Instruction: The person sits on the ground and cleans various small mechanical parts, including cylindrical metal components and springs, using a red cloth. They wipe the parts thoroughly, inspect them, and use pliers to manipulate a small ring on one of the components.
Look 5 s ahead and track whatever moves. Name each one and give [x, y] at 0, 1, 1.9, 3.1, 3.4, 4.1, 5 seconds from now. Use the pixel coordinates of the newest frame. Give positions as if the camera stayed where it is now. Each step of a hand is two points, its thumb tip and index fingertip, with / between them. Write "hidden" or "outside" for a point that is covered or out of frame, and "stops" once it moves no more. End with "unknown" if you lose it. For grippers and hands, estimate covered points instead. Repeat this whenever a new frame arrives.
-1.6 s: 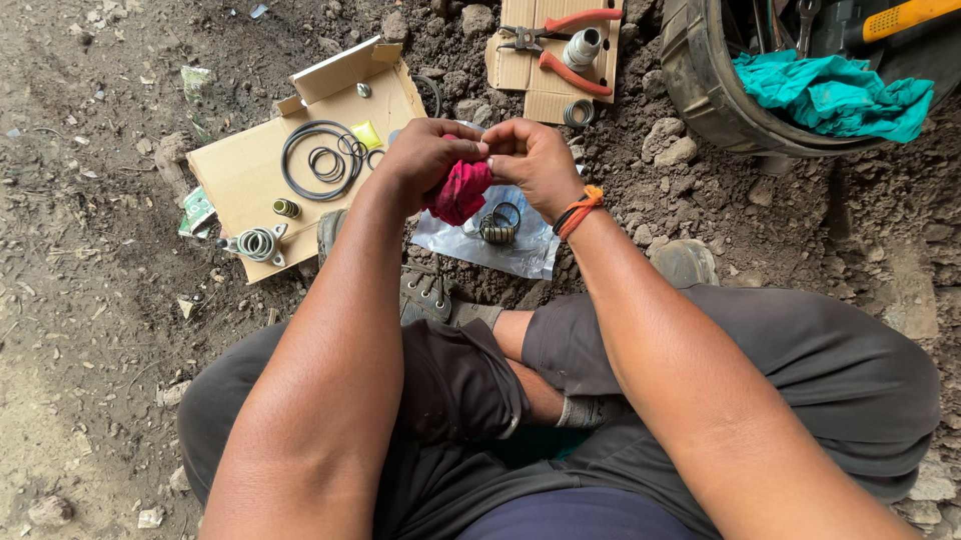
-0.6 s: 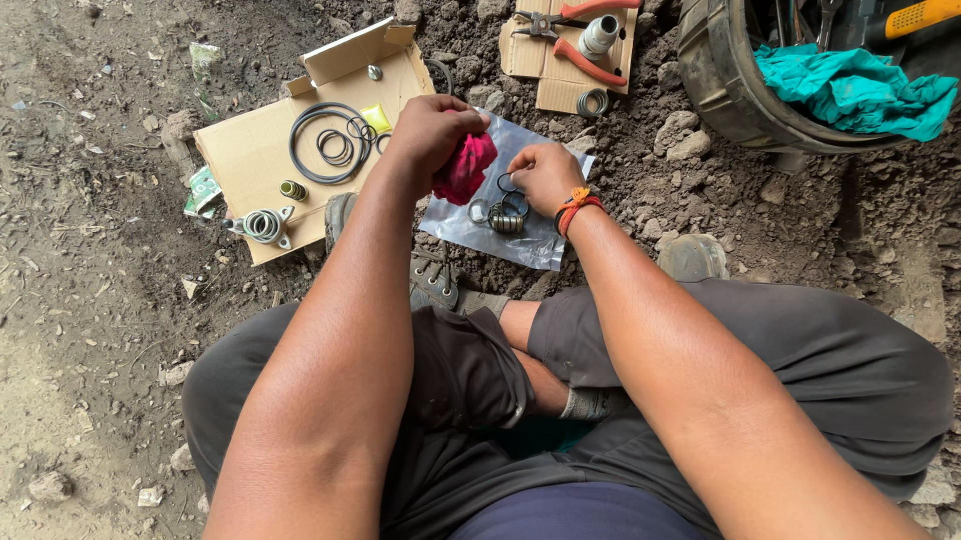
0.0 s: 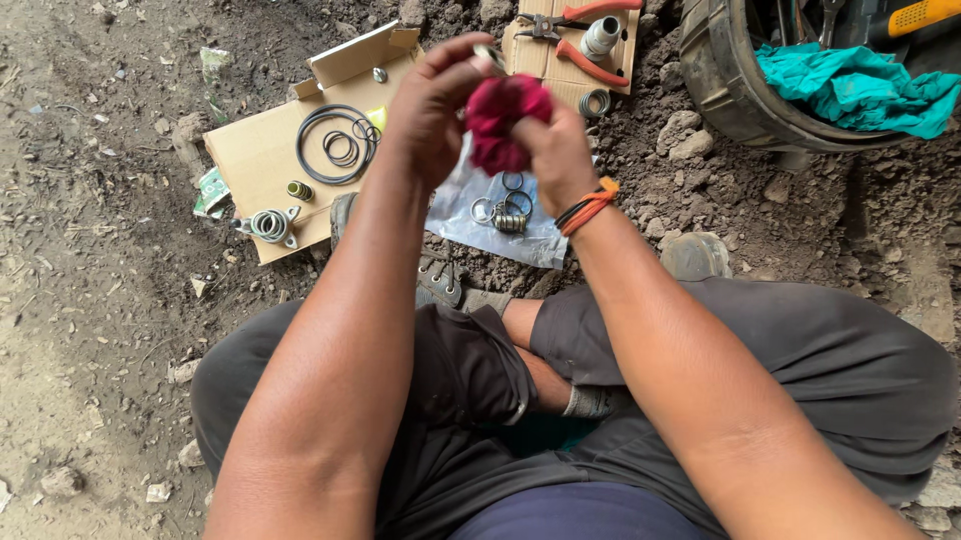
red cloth: [505, 120] [546, 102] [490, 57] [553, 47] [526, 52] [577, 56] [576, 69]
small round metal collar: [488, 57] [511, 98] hidden [536, 74] [517, 67] [476, 50] [477, 53]
left hand: [480, 64]/[482, 41] [514, 94]/[525, 114] [515, 95]/[505, 102] [535, 81]/[519, 83] [529, 104]/[524, 96] [463, 34]/[465, 59] [455, 24]/[485, 51]
right hand: [511, 119]/[499, 100] [550, 95]/[540, 94] [521, 103]/[526, 82] [545, 82]/[536, 75] [546, 93]/[542, 74] [584, 47]/[582, 40] [601, 40]/[619, 11]

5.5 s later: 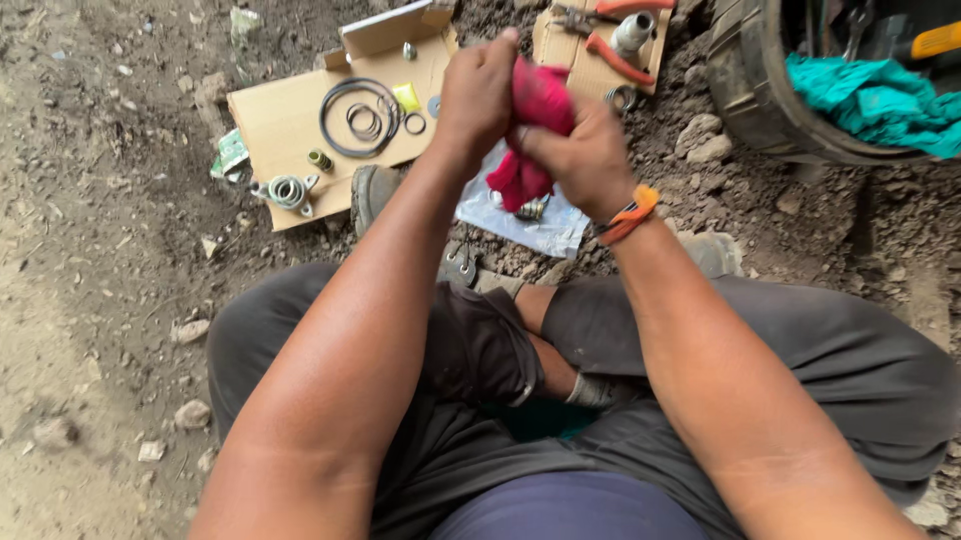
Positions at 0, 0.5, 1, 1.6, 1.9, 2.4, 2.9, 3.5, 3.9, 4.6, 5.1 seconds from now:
red cloth: [533, 127] [564, 93] [585, 99] [570, 117] [576, 115] [574, 117] [628, 67] [595, 53] [609, 72] [622, 93] [603, 62]
small round metal collar: hidden hidden hidden hidden hidden hidden [505, 50] hidden hidden [548, 68] [529, 78]
left hand: [510, 38]/[517, 87] outside/[560, 52] outside outside/[631, 8] outside/[607, 23] outside/[639, 11] outside outside/[595, 48] [594, 81]/[606, 55] [546, 70]/[562, 43] [545, 41]/[547, 37]
right hand: [521, 136]/[512, 114] [547, 88]/[548, 81] outside/[582, 5] [575, 80]/[564, 71] [588, 71]/[579, 68] [594, 66]/[575, 62] outside [574, 50]/[583, 35] [615, 30]/[629, 36] outside/[627, 15] outside

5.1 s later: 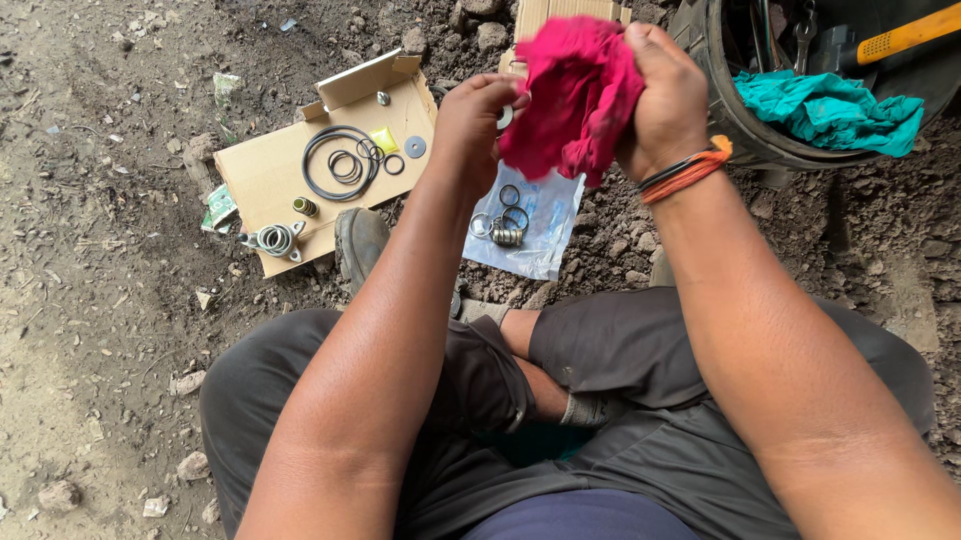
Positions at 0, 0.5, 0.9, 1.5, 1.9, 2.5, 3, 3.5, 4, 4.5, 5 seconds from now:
red cloth: [571, 99] [550, 101] [560, 91] [639, 81] [606, 137] [585, 115] [576, 171] [545, 125] [556, 250] [552, 174] [559, 439]
small round metal collar: [505, 116] [508, 105] [511, 94] [517, 78] [513, 56] [560, 48] [571, 58] [552, 63] [569, 40] [566, 47] [456, 18]
left hand: [517, 82]/[518, 77] [515, 39]/[527, 40] [560, 27]/[572, 36] [517, 44]/[528, 41] [519, 43]/[530, 26] [560, 47]/[578, 65] [562, 64]/[592, 41] [545, 70]/[565, 52] [561, 56]/[581, 27] [559, 50]/[573, 46] outside/[465, 9]
right hand: [640, 23]/[608, 31] [598, 61]/[574, 52] [595, 35]/[584, 7] outside/[749, 7] [666, 11]/[660, 1] [606, 65]/[614, 47] [583, 85]/[576, 61] [563, 108]/[554, 81] [590, 84]/[552, 55] [596, 73]/[559, 61] [538, 462]/[528, 434]

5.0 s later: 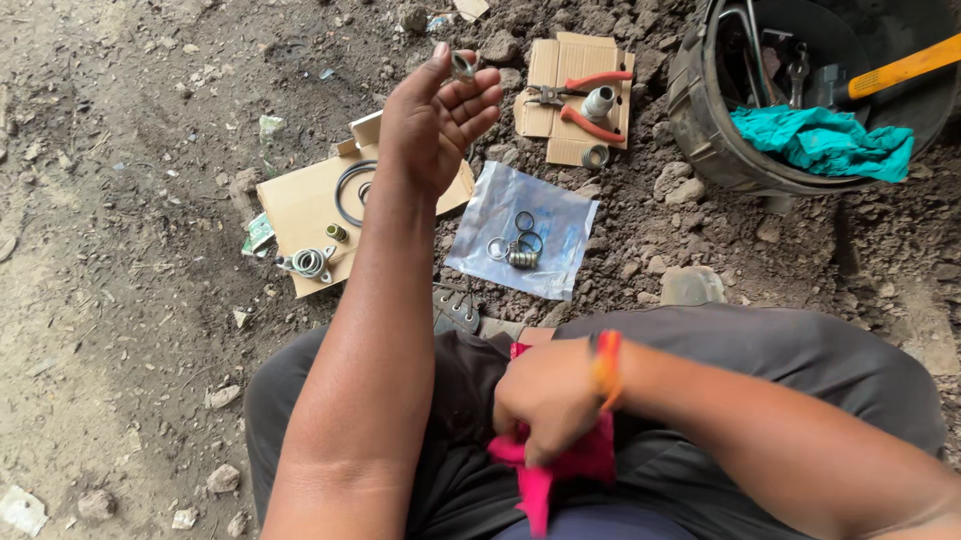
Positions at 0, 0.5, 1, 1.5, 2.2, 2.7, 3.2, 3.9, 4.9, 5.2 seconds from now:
red cloth: [559, 447] [539, 402] stops
orange-handled pliers: [568, 99] [568, 99] [568, 99] outside outside [449, 27] [540, 94] [518, 99] [512, 97] [511, 90]
small round metal collar: [463, 66] [472, 106] [492, 128] [507, 135] [481, 143] [494, 145] [508, 147] [475, 161] [483, 159] [487, 160]
left hand: [438, 48]/[470, 59] [454, 85]/[485, 104] [477, 108]/[502, 129] [493, 116]/[513, 136] [471, 123]/[491, 126] [467, 69]/[493, 77] [495, 115]/[504, 142] [482, 133]/[503, 138] [490, 124]/[506, 135] [493, 129]/[508, 138]
right hand: [537, 464]/[528, 440] [514, 220]/[524, 215] [593, 142]/[595, 137] [587, 148]/[591, 142] [591, 99]/[592, 94] [548, 130]/[546, 137] [535, 164]/[533, 176] [536, 192]/[550, 160] [539, 189]/[551, 154] [540, 194]/[552, 145]

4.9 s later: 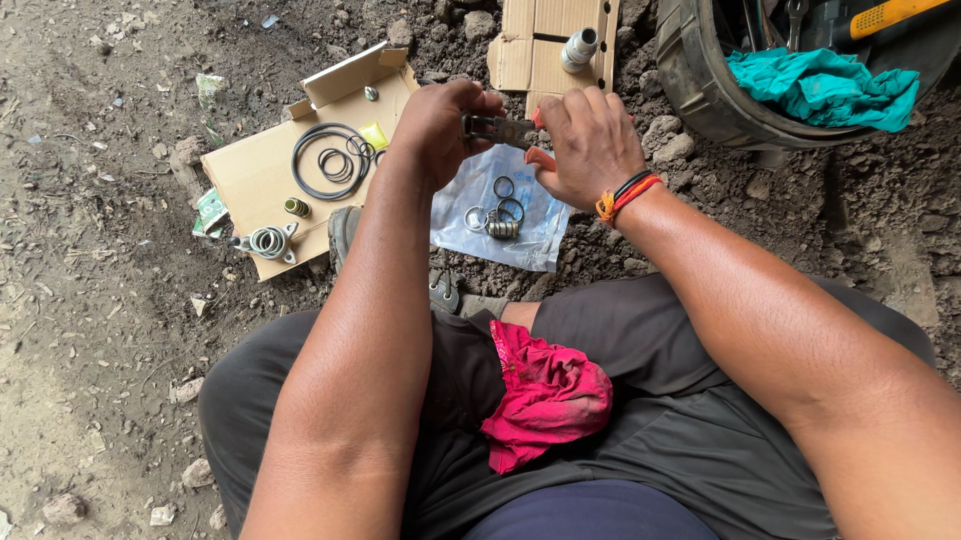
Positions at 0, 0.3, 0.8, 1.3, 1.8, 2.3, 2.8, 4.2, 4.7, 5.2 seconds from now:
orange-handled pliers: [522, 135] [520, 136] [516, 141] [515, 142] [513, 143] [517, 141] [513, 139] [504, 134] stops
small round metal collar: [468, 127] [473, 128] [471, 129] [473, 129] [475, 131] [473, 124] [470, 122] [460, 108] stops
left hand: [473, 86]/[493, 98] [477, 91]/[496, 100] [479, 102]/[497, 100] [477, 105]/[498, 100] [476, 106]/[498, 96] [474, 106]/[499, 90] [471, 102]/[497, 84] [460, 82]/[462, 78] [458, 80]/[453, 82] [454, 80]/[452, 77]
right hand: [533, 161]/[547, 121] [535, 164]/[548, 109] [528, 166]/[547, 105] [529, 173]/[554, 117] [523, 172]/[552, 125] [529, 171]/[554, 124] [526, 169]/[554, 125] [520, 179]/[549, 124] [511, 178]/[544, 138] [510, 171]/[542, 140]

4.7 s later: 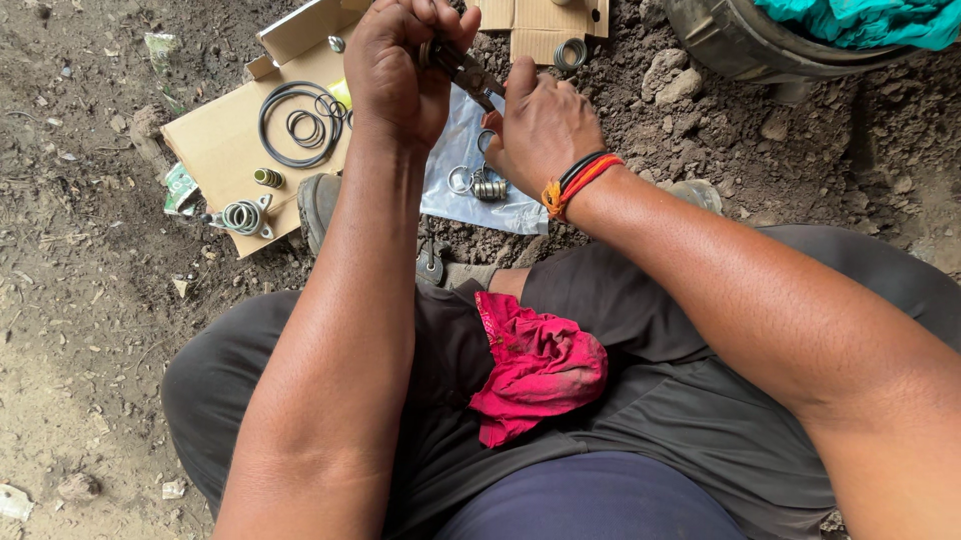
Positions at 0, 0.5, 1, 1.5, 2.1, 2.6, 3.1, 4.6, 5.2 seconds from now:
orange-handled pliers: [482, 85] [480, 84] [479, 91] [482, 109] [488, 112] [498, 119] [551, 153] outside hidden
small round metal collar: [428, 52] [426, 49] [421, 44] [417, 46] [415, 44] [406, 69] hidden hidden hidden
left hand: [424, 21]/[418, 24] [419, 22]/[416, 19] [411, 3]/[400, 37] [402, 1]/[395, 37] outside/[404, 14] [395, 37]/[400, 33] [448, 107]/[447, 117] [480, 92]/[471, 101] [498, 92]/[492, 103]
right hand: [498, 135]/[532, 85] [496, 127]/[529, 89] [487, 126]/[521, 99] [486, 152]/[491, 132] [482, 162]/[489, 150] [494, 172]/[504, 154] [557, 177]/[587, 163] outside outside

